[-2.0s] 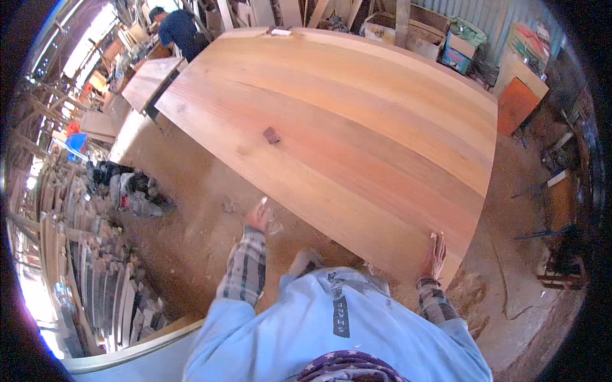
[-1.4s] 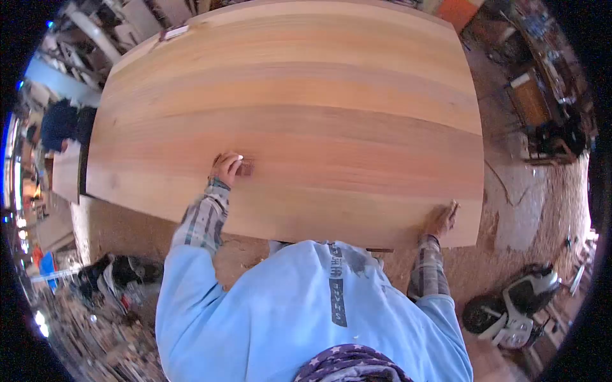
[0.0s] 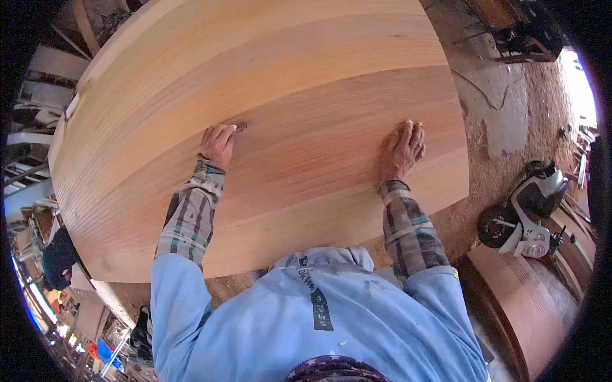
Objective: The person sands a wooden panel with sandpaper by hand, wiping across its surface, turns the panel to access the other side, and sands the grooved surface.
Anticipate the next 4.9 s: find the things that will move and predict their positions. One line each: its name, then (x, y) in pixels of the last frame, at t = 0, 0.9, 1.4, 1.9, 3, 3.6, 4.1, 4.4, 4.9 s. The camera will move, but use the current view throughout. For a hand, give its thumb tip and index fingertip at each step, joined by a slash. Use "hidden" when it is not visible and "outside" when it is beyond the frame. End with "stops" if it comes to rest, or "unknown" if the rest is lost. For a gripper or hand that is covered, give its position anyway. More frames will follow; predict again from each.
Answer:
small reddish-brown sandpaper piece: (237, 127) hidden hidden hidden (326, 147) (433, 142) (362, 23) (310, 30) (383, 20)
left hand: (231, 135)/(235, 127) (393, 80)/(399, 76) (324, 91)/(332, 86) (389, 80)/(395, 74) (326, 137)/(323, 140) (235, 118)/(218, 108) (211, 114)/(190, 113) unknown
right hand: (396, 132)/(411, 121) (453, 129)/(465, 124) (460, 126)/(466, 119) (463, 125)/(468, 118) (450, 139)/(452, 124) (433, 131)/(427, 123) (368, 30)/(362, 26) (330, 40)/(308, 32) (389, 23)/(378, 18)

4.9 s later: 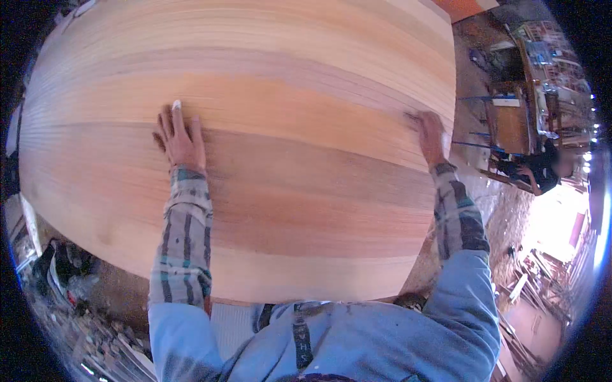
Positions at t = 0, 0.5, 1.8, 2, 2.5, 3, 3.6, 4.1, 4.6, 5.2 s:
small reddish-brown sandpaper piece: (413, 117) (348, 92) (365, 86) (417, 110) (223, 53) (228, 53) (439, 115) (446, 117) (440, 113) (123, 50)
left hand: (195, 117)/(176, 102) (189, 118)/(173, 102) (185, 121)/(169, 103) (191, 121)/(171, 103) (189, 120)/(170, 102) (187, 121)/(171, 102) (182, 122)/(169, 103) (186, 124)/(173, 105) (177, 130)/(163, 109) (173, 135)/(165, 112)
right hand: (416, 121)/(409, 111) (354, 101)/(345, 89) (370, 97)/(362, 85) (412, 108)/(408, 104) (233, 60)/(226, 53) (229, 60)/(219, 54) (440, 123)/(439, 116) (445, 120)/(443, 114) (435, 117)/(434, 110) (122, 53)/(132, 49)

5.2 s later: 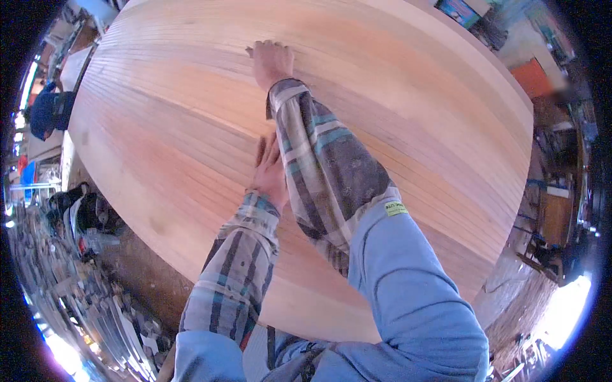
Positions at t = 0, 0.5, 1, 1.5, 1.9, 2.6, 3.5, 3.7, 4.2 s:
small reddish-brown sandpaper piece: (251, 51) (506, 205) (514, 206) (502, 192) (413, 115) (515, 201) (487, 170) (459, 141) (496, 169)
right hand: (251, 54)/(261, 54) (504, 209)/(504, 203) (513, 209)/(513, 202) (495, 198)/(496, 191) (418, 125)/(411, 117) (511, 200)/(509, 196) (489, 174)/(485, 166) (462, 147)/(457, 139) (496, 175)/(496, 168)

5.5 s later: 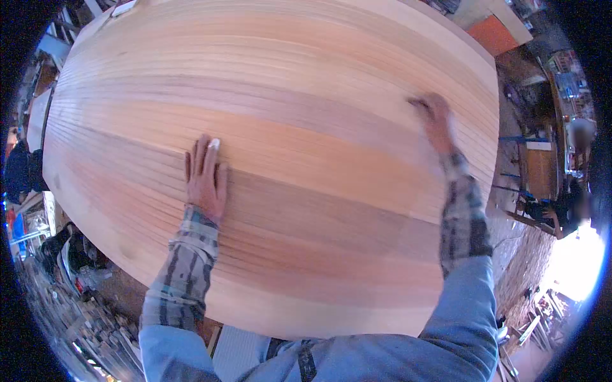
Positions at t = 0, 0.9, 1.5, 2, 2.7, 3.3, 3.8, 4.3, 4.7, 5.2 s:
small reddish-brown sandpaper piece: (415, 102) (246, 50) (377, 85) (491, 155) (365, 72) (262, 45) (464, 123) (277, 65) (373, 114) (174, 86)
left hand: (223, 165)/(215, 142) (232, 166)/(220, 140) (226, 165)/(217, 141) (227, 167)/(220, 143) (223, 170)/(215, 148) (225, 167)/(216, 144) (226, 169)/(216, 146) (226, 170)/(215, 146) (144, 164)/(133, 149) (126, 156)/(112, 145)
right hand: (417, 106)/(414, 101) (257, 52)/(254, 49) (381, 93)/(374, 88) (490, 158)/(485, 152) (375, 79)/(367, 74) (268, 49)/(266, 46) (466, 128)/(463, 123) (282, 68)/(276, 65) (371, 117)/(371, 113) (175, 92)/(179, 85)

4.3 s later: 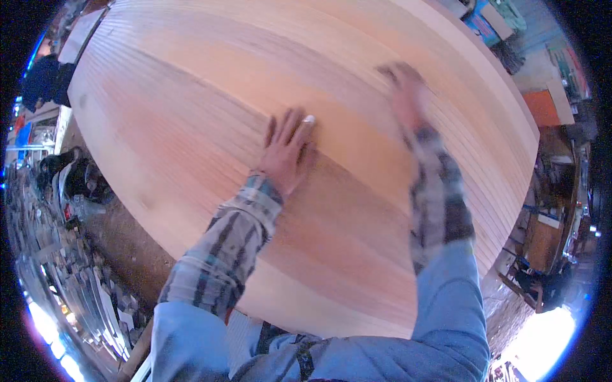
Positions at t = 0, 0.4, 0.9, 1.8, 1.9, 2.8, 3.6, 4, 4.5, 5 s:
small reddish-brown sandpaper piece: (385, 71) (445, 145) (277, 44) (364, 122) (389, 149) (278, 57) (273, 43) (245, 35) (200, 15) (278, 39)
left hand: (312, 145)/(309, 119) (205, 107)/(198, 88) (187, 92)/(174, 76) (184, 93)/(172, 78) (183, 90)/(171, 75) (142, 50)/(136, 44) stops
right hand: (390, 75)/(384, 70) (443, 147)/(442, 143) (277, 49)/(282, 45) (362, 132)/(361, 125) (389, 151)/(391, 146) (273, 60)/(281, 59) (268, 46)/(275, 43) (246, 44)/(245, 33) (204, 21)/(202, 13) (275, 46)/(278, 37)

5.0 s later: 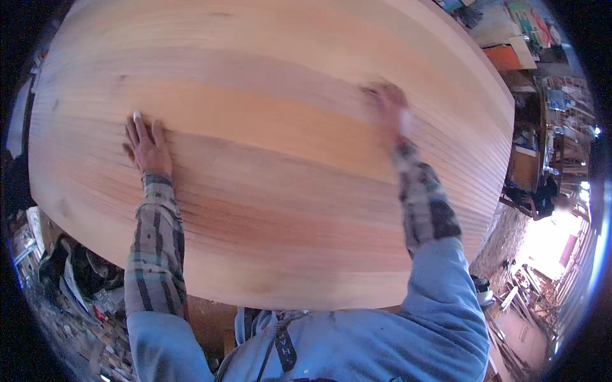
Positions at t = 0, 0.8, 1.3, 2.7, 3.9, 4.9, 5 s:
small reddish-brown sandpaper piece: (371, 92) (310, 61) (466, 140) (482, 145) (469, 136) (268, 19) (335, 39)
left hand: (157, 122)/(135, 114) (154, 124)/(133, 116) (153, 129)/(134, 117) (143, 133)/(127, 120) stops
right hand: (368, 100)/(369, 89) (314, 70)/(309, 60) (461, 141)/(463, 136) (481, 146)/(482, 142) (468, 139)/(468, 133) (283, 20)/(281, 17) (338, 48)/(327, 37)

